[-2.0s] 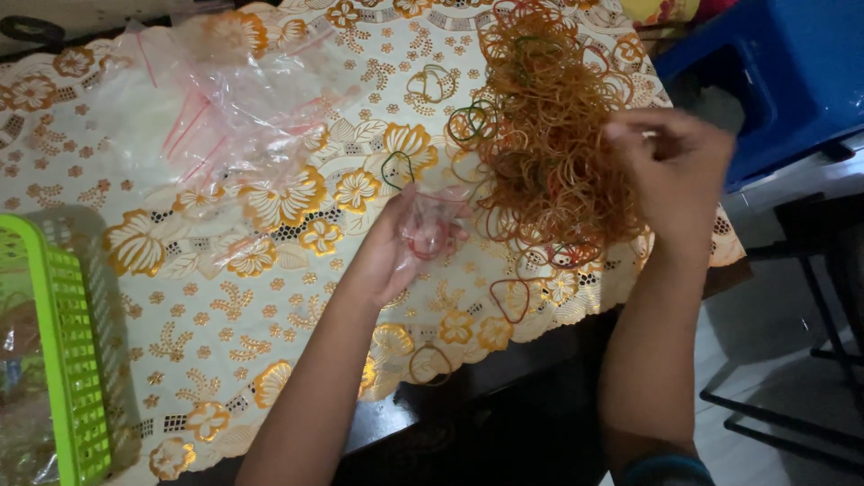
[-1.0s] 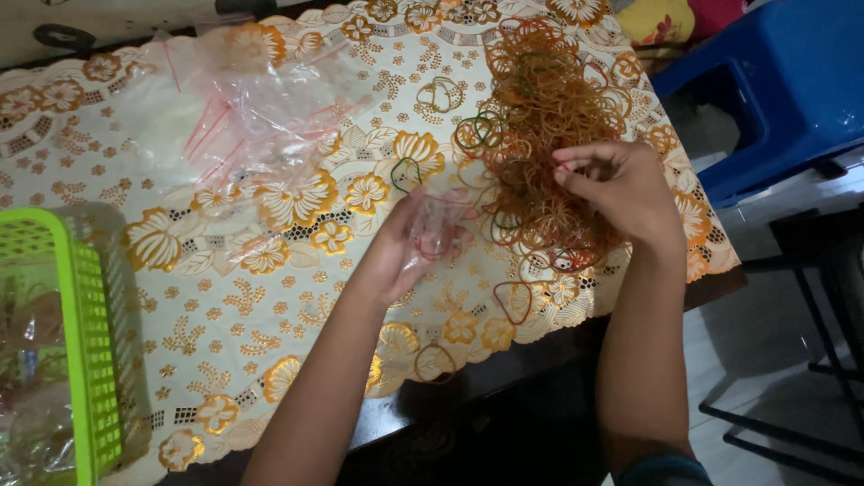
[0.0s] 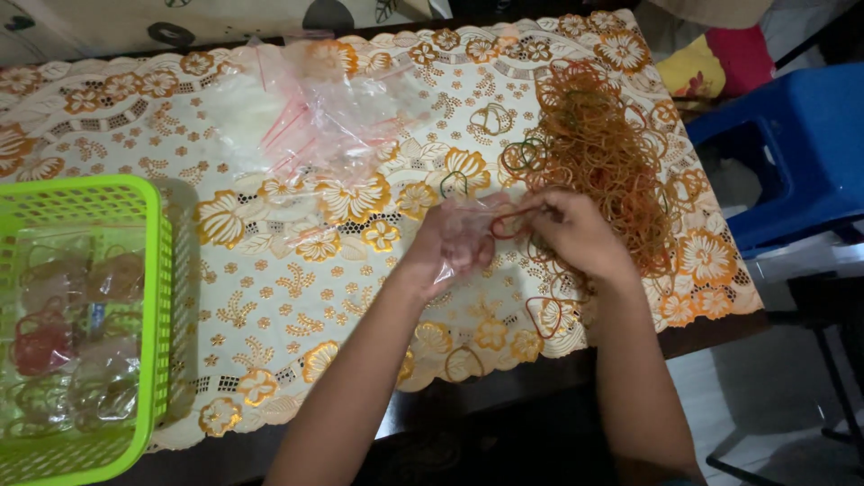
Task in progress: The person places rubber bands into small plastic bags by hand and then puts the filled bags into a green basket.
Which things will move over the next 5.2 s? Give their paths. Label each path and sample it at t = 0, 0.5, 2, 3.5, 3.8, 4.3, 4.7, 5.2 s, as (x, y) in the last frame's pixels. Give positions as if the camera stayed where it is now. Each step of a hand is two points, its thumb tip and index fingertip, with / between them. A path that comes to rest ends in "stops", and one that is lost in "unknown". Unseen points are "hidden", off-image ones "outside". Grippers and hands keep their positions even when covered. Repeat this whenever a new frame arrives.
small clear zip bag: (463, 234) (454, 227) (464, 235) (480, 266) (481, 264) (481, 260) (502, 222) (489, 250)
red rubber band: (509, 224) (503, 223) (501, 252) hidden hidden hidden hidden hidden
left hand: (449, 204)/(501, 207) (427, 191)/(490, 190) (445, 193)/(504, 215) (503, 231)/(506, 253) (498, 228)/(512, 236) (499, 219)/(518, 240) (490, 216)/(505, 207) (441, 188)/(505, 217)
right hand: (531, 227)/(514, 215) (551, 208)/(521, 197) (500, 254)/(489, 261) (490, 259)/(476, 260) (490, 271)/(470, 262) (514, 243)/(499, 234) (539, 192)/(533, 182) (517, 225)/(507, 218)

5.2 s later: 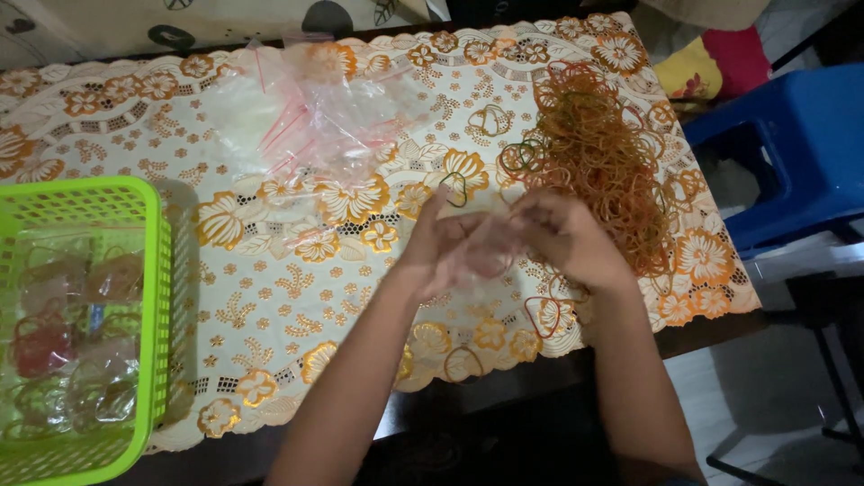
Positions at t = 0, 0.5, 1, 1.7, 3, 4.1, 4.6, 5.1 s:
small clear zip bag: (489, 251) (485, 252) (514, 258) (509, 260) (504, 256) (475, 238) (476, 245) (469, 234)
red rubber band: hidden hidden hidden hidden (595, 192) (518, 215) (520, 223) (510, 248)
left hand: (441, 189)/(504, 218) (470, 200)/(518, 230) (505, 202)/(553, 233) (498, 211)/(545, 237) (488, 199)/(543, 233) (419, 200)/(509, 209) (430, 198)/(512, 210) (423, 191)/(494, 201)
right hand: (517, 226)/(507, 219) (574, 197)/(576, 183) (635, 217)/(635, 209) (592, 189)/(598, 182) (602, 189)/(602, 185) (521, 223)/(518, 200) (534, 218)/(532, 176) (516, 247)/(500, 252)

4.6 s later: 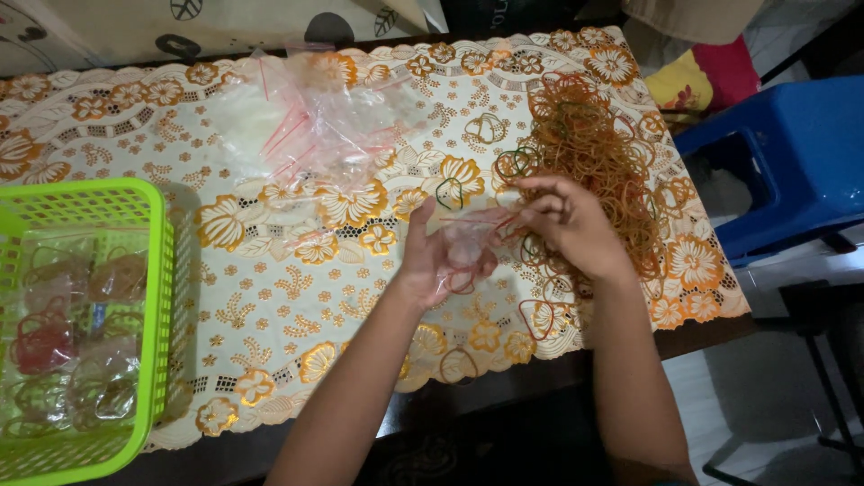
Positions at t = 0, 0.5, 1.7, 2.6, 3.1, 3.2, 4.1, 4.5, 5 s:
small clear zip bag: (467, 246) (461, 235) (474, 265) (479, 253) (487, 261) (487, 261) (483, 261) (482, 258) (481, 241)
red rubber band: (510, 225) (500, 250) (489, 224) (508, 230) hidden hidden hidden hidden hidden
left hand: (423, 200)/(502, 212) (416, 194)/(485, 204) (491, 221)/(504, 257) (483, 223)/(511, 244) (499, 246)/(514, 248) (497, 249)/(507, 256) (493, 242)/(501, 252) (492, 236)/(501, 247) (461, 200)/(511, 231)
right hand: (524, 220)/(522, 180) (506, 248)/(491, 253) (491, 231)/(482, 243) (505, 243)/(498, 250) (492, 282)/(475, 272) (487, 283)/(472, 273) (487, 272)/(472, 265) (492, 256)/(470, 248) (609, 186)/(610, 178)

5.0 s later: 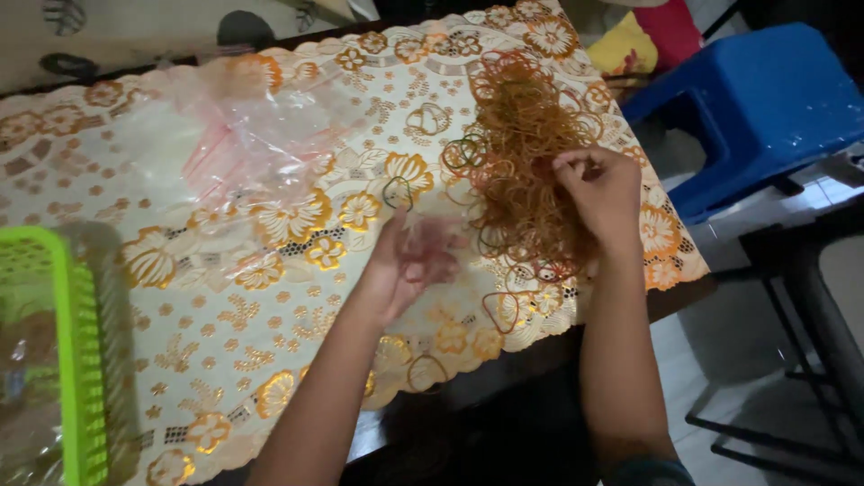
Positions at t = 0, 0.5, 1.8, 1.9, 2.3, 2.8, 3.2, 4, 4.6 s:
small clear zip bag: (429, 244) (430, 247) (428, 244) (428, 244) (426, 244) (420, 241) (382, 221) (371, 218) (380, 220)
red rubber band: hidden (546, 167) (519, 178) (520, 177) (509, 183) (470, 208) (455, 211) (450, 240) (452, 216)
left hand: (401, 204)/(459, 229) (410, 209)/(460, 224) (398, 207)/(455, 228) (398, 208)/(454, 228) (394, 208)/(456, 221) (379, 206)/(450, 218) (325, 199)/(401, 194) (319, 199)/(390, 197) (328, 197)/(407, 193)
right hand: (556, 169)/(555, 160) (549, 181)/(555, 166) (536, 179)/(541, 167) (536, 174)/(541, 164) (525, 179)/(527, 167) (510, 188)/(510, 171) (464, 218)/(455, 202) (442, 227)/(438, 222) (445, 210)/(438, 205)

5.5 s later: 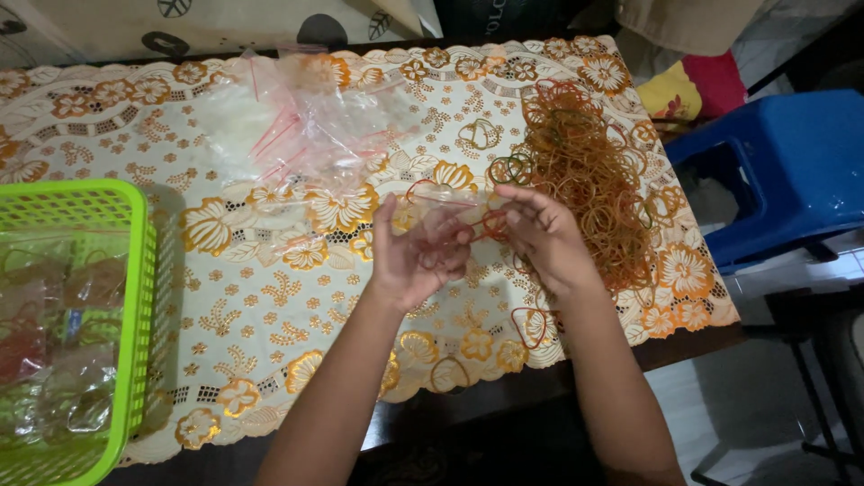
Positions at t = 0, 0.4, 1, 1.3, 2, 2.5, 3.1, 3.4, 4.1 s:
small clear zip bag: (440, 229) (435, 228) (450, 246) (441, 233) (452, 241) (459, 248) (463, 252) (467, 256) (459, 253)
red rubber band: (483, 229) (482, 247) (520, 255) (493, 161) (478, 195) (474, 218) hidden hidden hidden
left hand: (387, 197)/(464, 207) (374, 192)/(455, 211) (420, 192)/(480, 221) (411, 184)/(470, 210) (456, 214)/(475, 232) (468, 220)/(476, 235) (476, 233)/(472, 259) (479, 244)/(481, 259) (460, 227)/(479, 234)
right hand: (509, 217)/(501, 189) (510, 238)/(484, 232) (526, 260)/(519, 259) (478, 172)/(483, 173) (473, 209)/(474, 214) (467, 232)/(467, 253) (476, 248)/(481, 266) (460, 273)/(458, 277) (486, 238)/(474, 230)

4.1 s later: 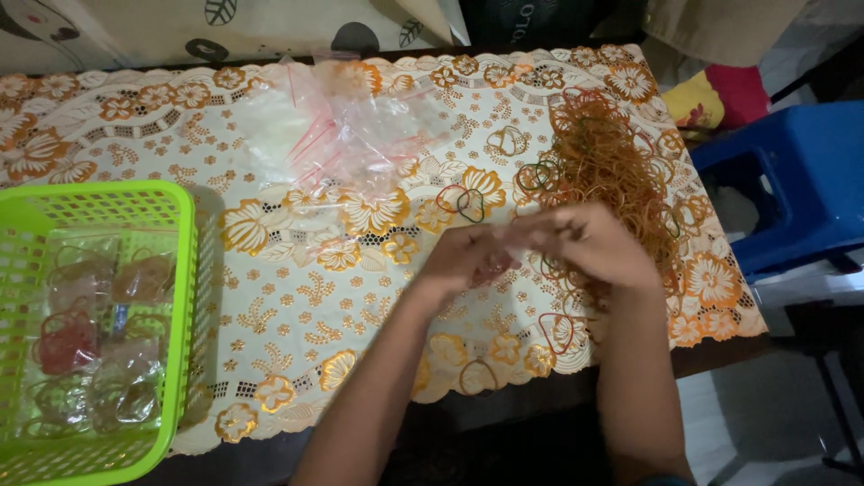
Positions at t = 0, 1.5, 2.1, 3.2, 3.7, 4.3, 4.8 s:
small clear zip bag: (495, 257) (462, 231) (457, 233) (479, 238) (489, 253) (499, 269) (496, 269)
red rubber band: hidden (508, 220) (505, 221) (556, 178) (516, 211) hidden hidden
left hand: (496, 232)/(514, 239) (439, 194)/(490, 206) (417, 192)/(482, 200) (446, 190)/(514, 212) (489, 222)/(508, 236) (510, 250)/(513, 271) (505, 244)/(511, 265)
right hand: (524, 243)/(510, 235) (520, 212)/(513, 205) (528, 213)/(516, 191) (542, 189)/(542, 194) (507, 224)/(506, 229) (505, 245)/(495, 271) (509, 267)/(521, 277)

